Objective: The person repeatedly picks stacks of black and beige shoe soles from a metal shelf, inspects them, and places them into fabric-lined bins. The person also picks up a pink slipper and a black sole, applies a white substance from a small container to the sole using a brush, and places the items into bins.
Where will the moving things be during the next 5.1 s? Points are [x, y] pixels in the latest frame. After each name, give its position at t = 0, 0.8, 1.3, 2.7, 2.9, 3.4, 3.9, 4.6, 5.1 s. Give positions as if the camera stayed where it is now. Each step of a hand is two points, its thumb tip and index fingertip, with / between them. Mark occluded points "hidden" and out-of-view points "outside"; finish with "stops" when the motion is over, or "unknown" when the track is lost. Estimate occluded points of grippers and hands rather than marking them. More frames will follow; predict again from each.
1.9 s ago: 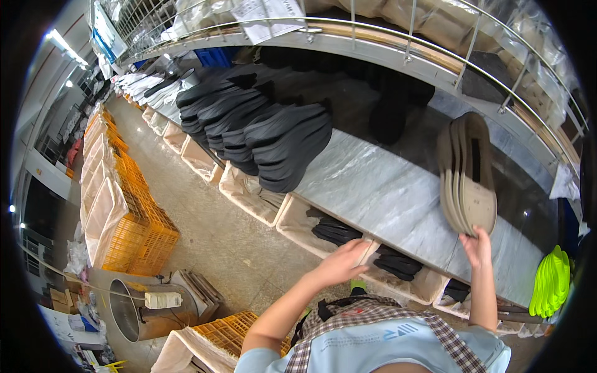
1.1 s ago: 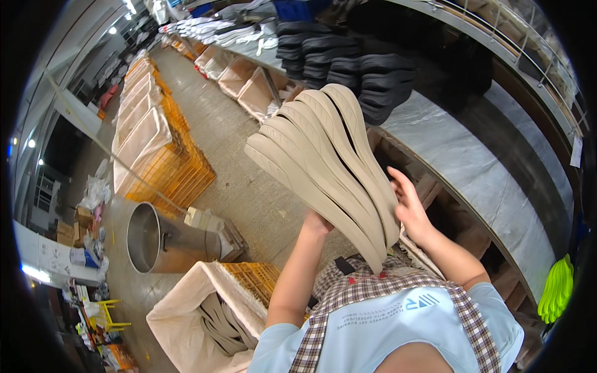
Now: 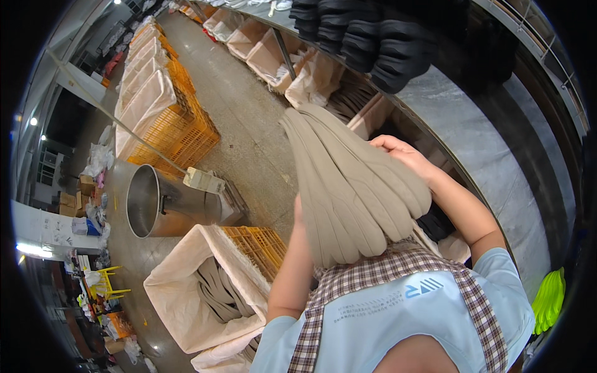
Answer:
stack of beige shoe soles: [353, 188] [355, 202] [341, 201] [211, 308] [209, 295] [224, 283] hidden hidden hidden
left hand: [318, 174]/[329, 164] [319, 190]/[338, 184] [313, 195]/[308, 176] [229, 340]/[210, 338] [222, 317]/[208, 312] [238, 286]/[219, 291] [197, 217]/[178, 216] [362, 195]/[377, 174] [365, 213]/[369, 194]
right hand: [377, 152]/[361, 145] [370, 174]/[360, 178] [365, 195]/[359, 165] [274, 223]/[277, 224] [323, 240]/[324, 238] [350, 247]/[353, 244] [364, 240]/[366, 239] [460, 162]/[455, 166] [476, 92]/[479, 97]

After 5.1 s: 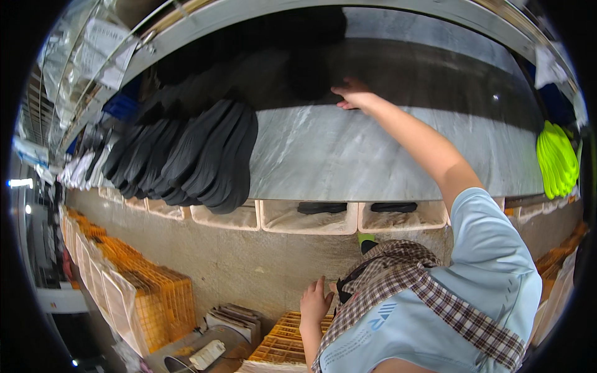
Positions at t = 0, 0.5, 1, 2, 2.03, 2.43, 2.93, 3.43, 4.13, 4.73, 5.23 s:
stack of black shoe soles: [308, 75] [319, 63] [325, 19] [323, 16] [325, 17] [330, 20] [338, 24] [347, 29] stops
stack of black shoe soles: hidden hidden hidden hidden hidden hidden hidden [319, 75] [318, 182] [328, 214] [309, 145]
left hand: [332, 294]/[321, 277] [345, 292]/[333, 279] [355, 282]/[344, 269] [355, 281]/[342, 269] [354, 281]/[342, 269] [357, 289]/[346, 278] [346, 295]/[336, 283] [343, 298]/[332, 287] [334, 229]/[320, 216] [333, 267]/[321, 260] [303, 213]/[275, 192]
right hand: [333, 87]/[341, 84] [341, 61]/[345, 56] [344, 6]/[348, 4] [337, 23]/[353, 16] [342, 23]/[363, 21] [343, 18]/[345, 23] [376, 30]/[378, 33] [338, 49]/[346, 61] [324, 140]/[341, 146] [305, 37]/[308, 39] [364, 188]/[364, 176]

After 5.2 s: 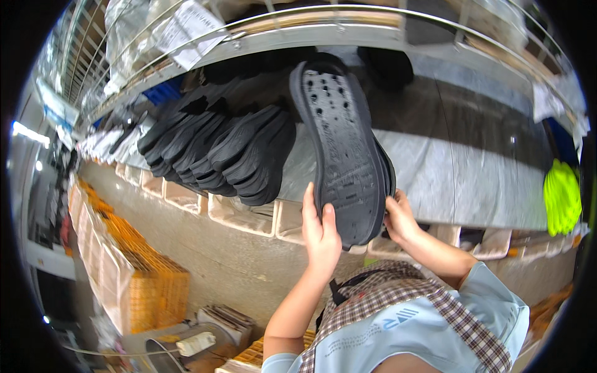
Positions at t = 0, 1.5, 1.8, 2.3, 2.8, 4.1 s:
stack of black shoe soles: [341, 154] [258, 299] [239, 337] [236, 362] [247, 367] [235, 349]
right hand: [382, 200]/[383, 191] [348, 347]/[338, 274] outside/[306, 312] outside/[286, 337] outside/[271, 336] outside/[267, 334]

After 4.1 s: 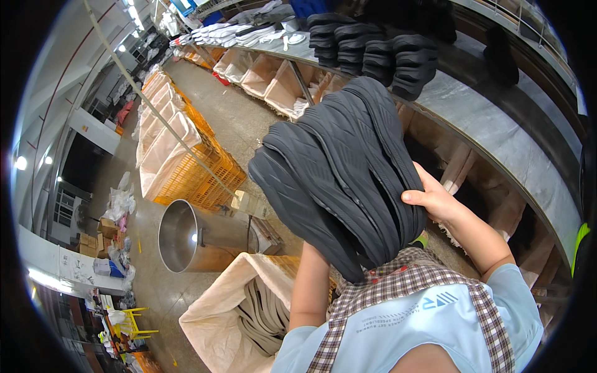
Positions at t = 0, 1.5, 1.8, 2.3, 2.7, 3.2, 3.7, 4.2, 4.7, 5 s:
stack of black shoe soles: [340, 177] [357, 161] [371, 171] [365, 208] [363, 215] [358, 214] [352, 218] [394, 200] [503, 206] [528, 244]
left hand: [323, 187]/[336, 176] [340, 193]/[326, 168] [347, 196]/[339, 176] [325, 211]/[340, 205] [321, 217]/[337, 210] [318, 216]/[331, 203] [330, 217]/[345, 207] [367, 199]/[383, 193] [474, 197]/[481, 200] [512, 218]/[509, 218]
right hand: [401, 196]/[393, 161] [385, 207]/[390, 150] [385, 204]/[391, 148] [401, 191]/[388, 172] [405, 190]/[388, 182] [397, 197]/[380, 183] [381, 203]/[382, 186] [427, 214]/[426, 177] [507, 229]/[515, 206] [527, 283]/[526, 270]

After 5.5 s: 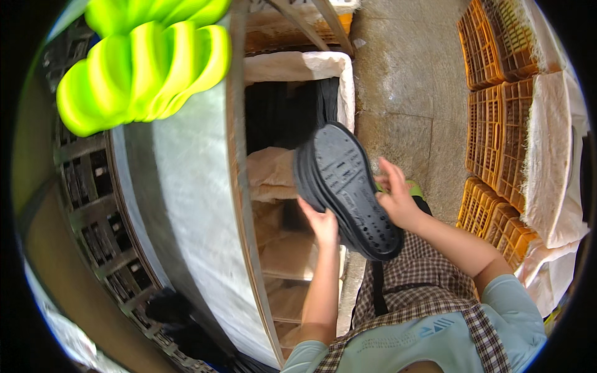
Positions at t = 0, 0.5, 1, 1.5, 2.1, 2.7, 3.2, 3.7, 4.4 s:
stack of black shoe soles: [168, 308] [168, 308] [168, 308] [168, 308] [168, 308] [202, 318] [231, 358] [212, 339] [231, 361]
stack of black shoe soles: [347, 191] [315, 125] [321, 119] [309, 138] hidden hidden hidden hidden hidden
left hand: [330, 200]/[300, 194] [313, 139]/[295, 118] [327, 141]/[303, 120] [363, 234]/[337, 211] [194, 324]/[198, 317] [214, 315]/[213, 313] [277, 361]/[270, 355] [242, 329]/[236, 335] [237, 352]/[235, 333]
right hand: [381, 196]/[380, 161] [329, 128]/[318, 131] [368, 217]/[366, 213] [405, 248]/[401, 241] [380, 284]/[375, 279] [320, 319]/[312, 315] [293, 344]/[279, 332] [215, 340]/[210, 317] [234, 362]/[239, 333]

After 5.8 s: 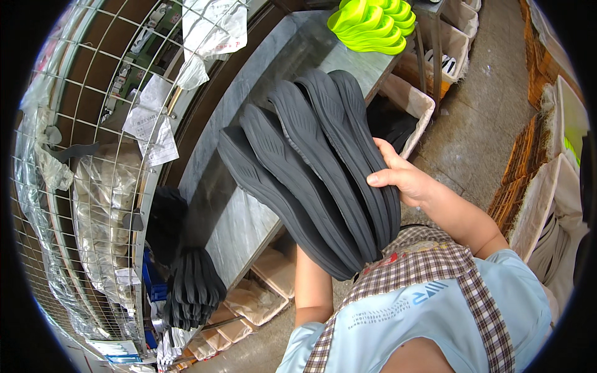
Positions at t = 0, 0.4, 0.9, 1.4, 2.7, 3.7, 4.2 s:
stack of black shoe soles: [315, 170] [322, 170] [332, 173] [334, 164] [364, 203] [357, 209] [355, 212]
left hand: [309, 181]/[322, 164] [309, 178]/[322, 160] [311, 186]/[323, 166] [299, 183]/[310, 163] [306, 214]/[324, 197] [305, 218]/[327, 200] [311, 227]/[330, 205]
right hand: [368, 177]/[364, 141] [365, 178]/[368, 144] [371, 191]/[378, 144] [375, 196]/[386, 136] [401, 148]/[384, 158] [395, 172]/[378, 166] [398, 194]/[374, 172]

